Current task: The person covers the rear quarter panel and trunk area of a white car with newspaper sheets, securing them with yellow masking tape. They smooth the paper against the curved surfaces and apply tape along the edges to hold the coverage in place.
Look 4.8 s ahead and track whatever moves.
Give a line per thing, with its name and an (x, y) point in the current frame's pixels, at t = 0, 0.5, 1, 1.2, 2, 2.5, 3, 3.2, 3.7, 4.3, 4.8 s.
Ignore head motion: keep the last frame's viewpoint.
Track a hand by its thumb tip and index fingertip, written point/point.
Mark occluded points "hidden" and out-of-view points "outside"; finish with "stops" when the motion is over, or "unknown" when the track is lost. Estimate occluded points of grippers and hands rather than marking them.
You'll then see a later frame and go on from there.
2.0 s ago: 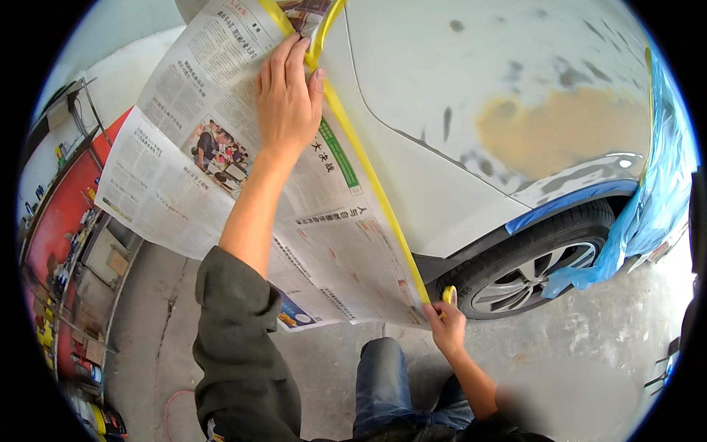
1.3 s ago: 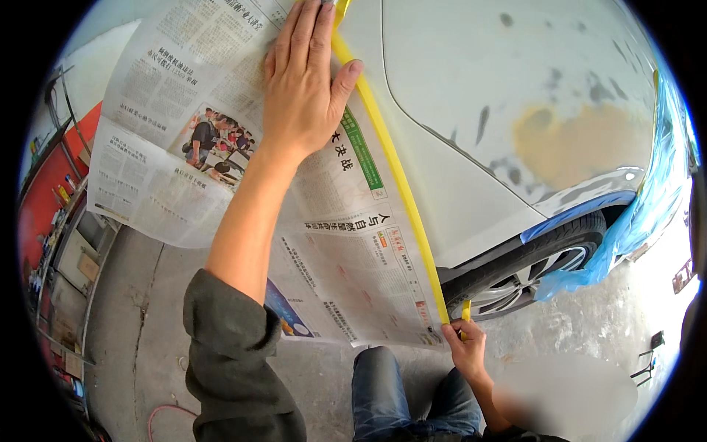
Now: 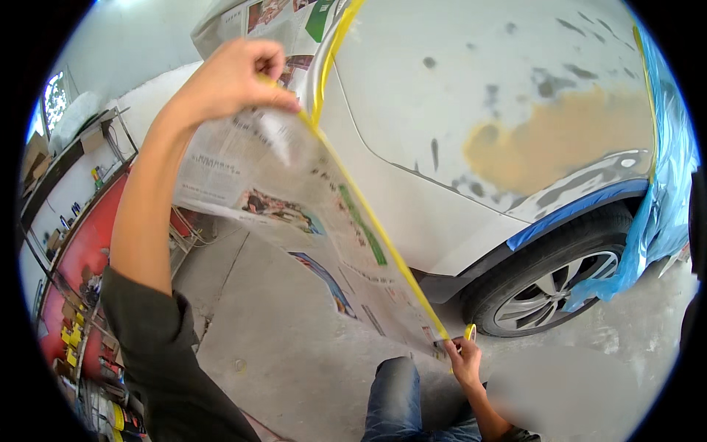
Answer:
large newspaper sheet with yellow taped edge: (304, 232) (293, 208) (285, 208) (287, 210) (288, 198) (286, 191) (284, 193) (283, 196) (290, 201) (327, 225) (335, 229)
yellow masking tape roll: (470, 334) (422, 318) (413, 314) (415, 313) (417, 313) (393, 314) (405, 307) (407, 309) (433, 332) (495, 314) (556, 266)
left hand: (282, 104)/(253, 82) (321, 67)/(312, 54) (326, 70)/(314, 56) (328, 65)/(319, 40) (349, 71)/(334, 23) (351, 84)/(341, 31) (354, 98)/(337, 40) (358, 114)/(338, 48) (371, 185)/(376, 168) (379, 178)/(372, 169) (376, 162)/(369, 158)
right hand: (445, 344)/(449, 345) (401, 324)/(403, 329) (393, 321)/(395, 326) (393, 318)/(397, 324) (396, 320)/(401, 324) (376, 317)/(380, 324) (385, 310)/(389, 318) (388, 314)/(392, 322) (407, 341)/(412, 344) (466, 323)/(472, 327) (524, 277)/(532, 281)

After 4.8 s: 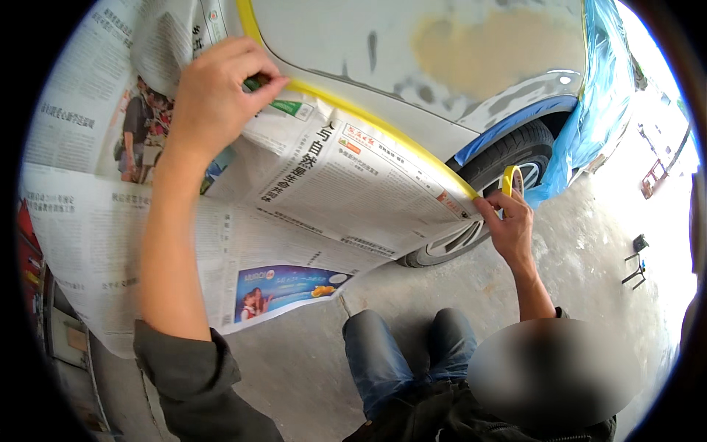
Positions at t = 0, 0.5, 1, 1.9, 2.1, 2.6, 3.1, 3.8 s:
large newspaper sheet with yellow taped edge: (226, 193) (221, 186) (246, 174) (226, 199) (228, 201) (239, 195) (240, 200) (258, 214)
yellow masking tape roll: (513, 185) (518, 170) (515, 169) (510, 155) (538, 182) (530, 201) (519, 220) (478, 220)
left hand: (274, 77)/(265, 73) (280, 78)/(265, 65) (350, 156)/(361, 125) (419, 212)/(436, 161) (364, 152)/(323, 91) (380, 178)/(369, 131) (426, 190)/(443, 168) (433, 235)/(433, 221)
right hand: (479, 202)/(487, 205) (483, 187)/(491, 188) (480, 183)/(486, 185) (471, 165)/(483, 153) (500, 187)/(508, 172) (494, 213)/(500, 203) (489, 234)/(490, 227) (481, 229)/(480, 204)

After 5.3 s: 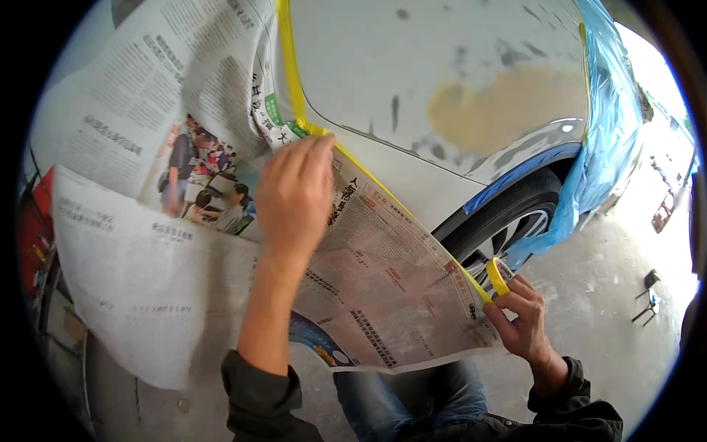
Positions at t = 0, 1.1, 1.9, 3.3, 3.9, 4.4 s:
large newspaper sheet with yellow taped edge: (260, 232) (283, 251) (300, 235) (278, 270) (245, 270) (236, 261)
yellow masking tape roll: (500, 276) (517, 195) (508, 183) (556, 239) (382, 196) (384, 193)
left hand: (331, 161)/(334, 142) (360, 150)/(364, 139) (403, 181)/(422, 156) (376, 182)/(349, 134) (359, 186)/(355, 186) (287, 108)/(279, 106)
right hand: (489, 307)/(499, 310) (510, 208)/(512, 209) (501, 195)/(501, 199) (544, 250)/(543, 246) (381, 214)/(380, 161) (345, 158)/(346, 177)

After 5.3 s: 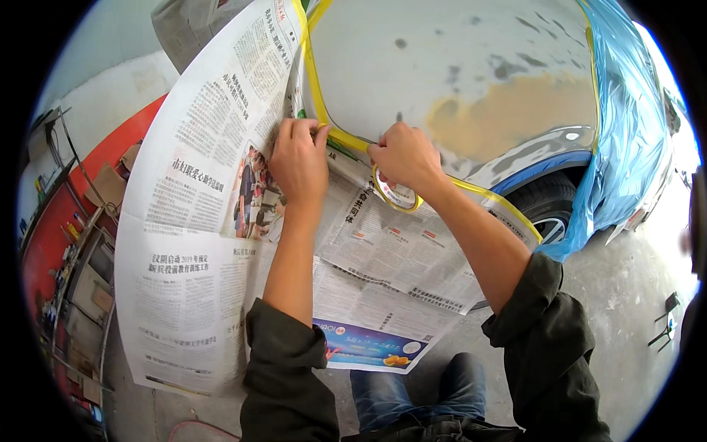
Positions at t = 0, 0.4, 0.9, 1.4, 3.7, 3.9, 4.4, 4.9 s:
large newspaper sheet with yellow taped edge: (276, 238) (293, 244) (307, 251) (320, 253) (421, 216) (354, 223) (271, 222) (263, 214)
yellow masking tape roll: (397, 189) (395, 188) (437, 223) (412, 225) hidden (470, 227) (472, 242) (333, 185)
left hand: (324, 126)/(313, 129) (349, 143)/(341, 143) (365, 148)/(355, 148) (334, 153)/(319, 127) (302, 113)/(284, 90) (339, 100)/(316, 73) (297, 15)/outside (234, 179)/(224, 156)
right hand: (381, 152)/(385, 165) (377, 153)/(380, 164) (437, 184)/(426, 195) (418, 197)/(401, 192) (441, 184)/(428, 184) (481, 213)/(469, 214) (486, 222)/(475, 227) (330, 206)/(313, 180)

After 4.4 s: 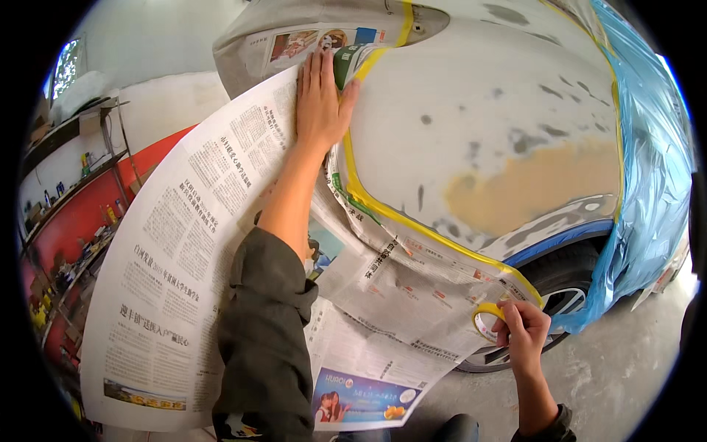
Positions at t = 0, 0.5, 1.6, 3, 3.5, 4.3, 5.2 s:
large newspaper sheet with yellow taped edge: (309, 276) (313, 266) (361, 262) (354, 271) (375, 270) (351, 256) (351, 256)
yellow masking tape roll: (492, 323) (373, 262) (293, 124) (366, 340) (400, 356) (440, 350) (384, 402)
short piece of yellow tape: hidden hidden hidden (312, 302) (305, 267) hidden hidden
left hand: (354, 81)/(327, 52) (280, 228)/(273, 205) (304, 260)/(306, 260) (300, 306)/(301, 303) (306, 265)/(309, 265) (337, 322)/(337, 311) (244, 423)/(247, 422)
right hand: (508, 305)/(497, 308) (367, 278)/(355, 253) (311, 141)/(279, 128) (375, 324)/(370, 327) (415, 340)/(407, 343) (449, 333)/(447, 330) (356, 402)/(354, 411)

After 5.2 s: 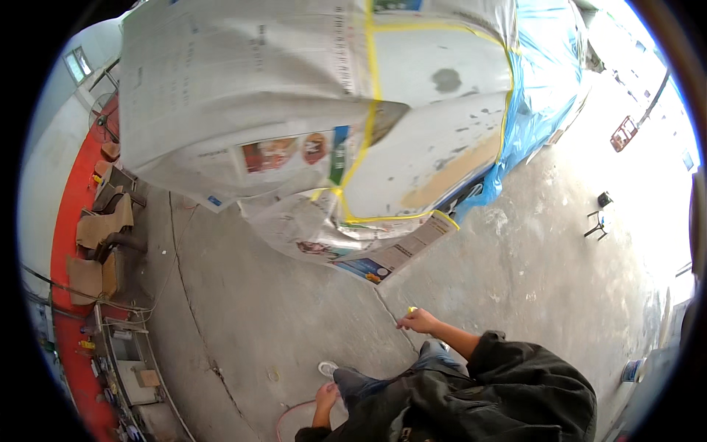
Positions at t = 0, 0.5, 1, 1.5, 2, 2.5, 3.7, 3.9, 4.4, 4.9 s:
yellow masking tape roll: (411, 313) (421, 168) (354, 278) (294, 162) (330, 155) (307, 174) (289, 157) (289, 156) (300, 149) (311, 148)
folded newspaper with yellow picture: hidden hidden (270, 129) (270, 129) (290, 137) (280, 136) (273, 140) (273, 139) (275, 137) (285, 132)
left hand: (336, 389)/(334, 387) (269, 392)/(271, 392) (241, 346)/(244, 347) (239, 238)/(242, 238) (226, 222)/(228, 224) (270, 149)/(279, 160) (276, 160)/(281, 164) (277, 160)/(282, 163) (284, 158)/(287, 165) (290, 146)/(295, 151)
right hand: (398, 324)/(398, 329) (404, 173)/(410, 168) (344, 282)/(345, 284) (274, 173)/(280, 167) (314, 156)/(319, 157) (293, 175)/(296, 175) (272, 155)/(285, 162) (270, 155)/(285, 162) (281, 150)/(291, 159) (299, 148)/(305, 156)

